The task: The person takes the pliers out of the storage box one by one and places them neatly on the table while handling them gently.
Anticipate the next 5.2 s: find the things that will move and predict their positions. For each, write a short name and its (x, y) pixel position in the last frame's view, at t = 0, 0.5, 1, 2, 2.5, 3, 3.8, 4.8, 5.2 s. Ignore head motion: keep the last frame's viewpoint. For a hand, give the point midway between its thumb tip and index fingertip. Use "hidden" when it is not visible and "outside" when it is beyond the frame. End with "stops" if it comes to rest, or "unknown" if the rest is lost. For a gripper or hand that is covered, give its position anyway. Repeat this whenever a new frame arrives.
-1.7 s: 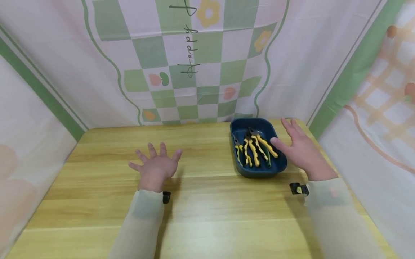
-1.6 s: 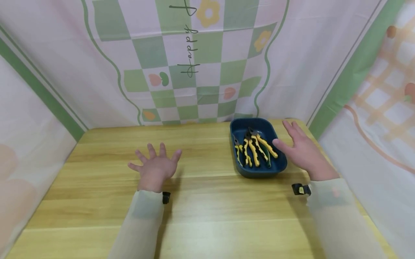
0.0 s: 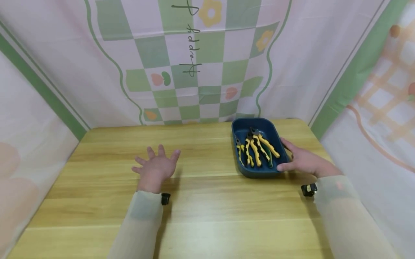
dark blue storage box: (259, 147) (260, 147) (259, 148) (249, 147) (244, 147) (237, 147) (222, 148) (211, 149) (211, 148)
large yellow and black pliers: (263, 145) (263, 145) (263, 145) (253, 144) (248, 144) (242, 145) (228, 145) (217, 146) (217, 146)
yellow and black cutting pliers: (252, 149) (252, 149) (251, 149) (242, 148) (236, 148) (230, 149) (216, 149) (206, 150) (206, 150)
right hand: (287, 152) (288, 152) (287, 152) (277, 151) (270, 152) (262, 152) (247, 153) (236, 154) (236, 154)

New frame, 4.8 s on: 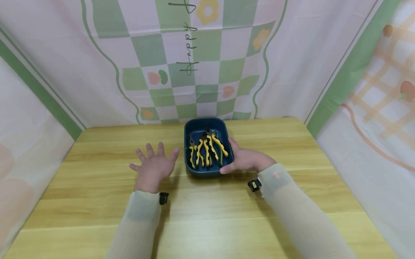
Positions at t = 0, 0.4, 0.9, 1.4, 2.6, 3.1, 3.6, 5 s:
right hand: (233, 152) (233, 153) (233, 154) (234, 154) (240, 151) (242, 152) (245, 151) (243, 130)

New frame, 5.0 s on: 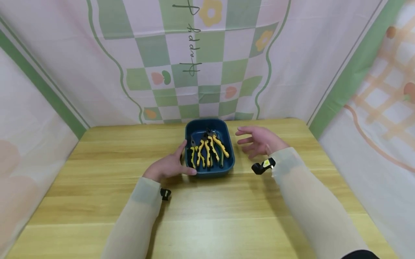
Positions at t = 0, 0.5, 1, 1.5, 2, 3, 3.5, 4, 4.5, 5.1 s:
right hand: (245, 131) (236, 124) (229, 127) (222, 127) (217, 137) (219, 145) (219, 143) stops

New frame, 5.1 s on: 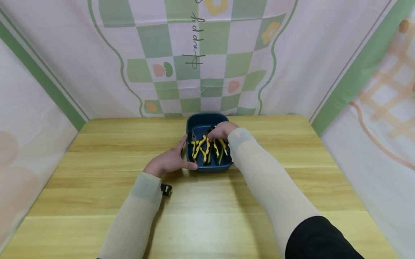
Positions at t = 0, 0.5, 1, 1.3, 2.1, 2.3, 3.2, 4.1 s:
large yellow and black pliers: (220, 142) (221, 142) (222, 141) (221, 140) (224, 128) (228, 126) (256, 127) (284, 136)
right hand: (222, 137) (222, 136) (223, 134) (222, 131) (225, 122) (231, 122) (261, 123) (288, 134)

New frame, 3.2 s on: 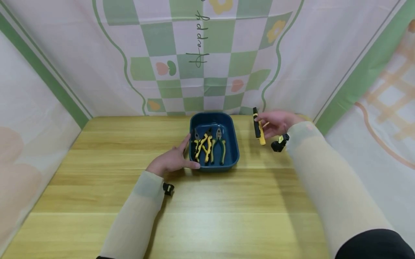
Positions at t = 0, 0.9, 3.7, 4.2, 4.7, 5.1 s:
large yellow and black pliers: (259, 127) (288, 137) hidden (314, 153) stops
right hand: (265, 123) (292, 135) unknown

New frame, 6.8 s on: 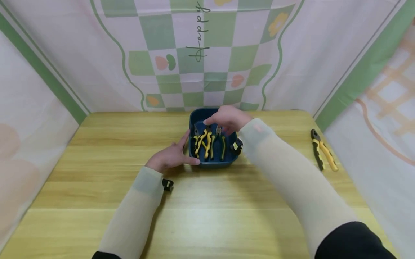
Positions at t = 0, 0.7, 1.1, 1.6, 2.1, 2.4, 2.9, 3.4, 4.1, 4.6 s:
right hand: (218, 121) (211, 126) (209, 130) (209, 134) (209, 135) (210, 134) (210, 133) (214, 132) (218, 133) (218, 133)

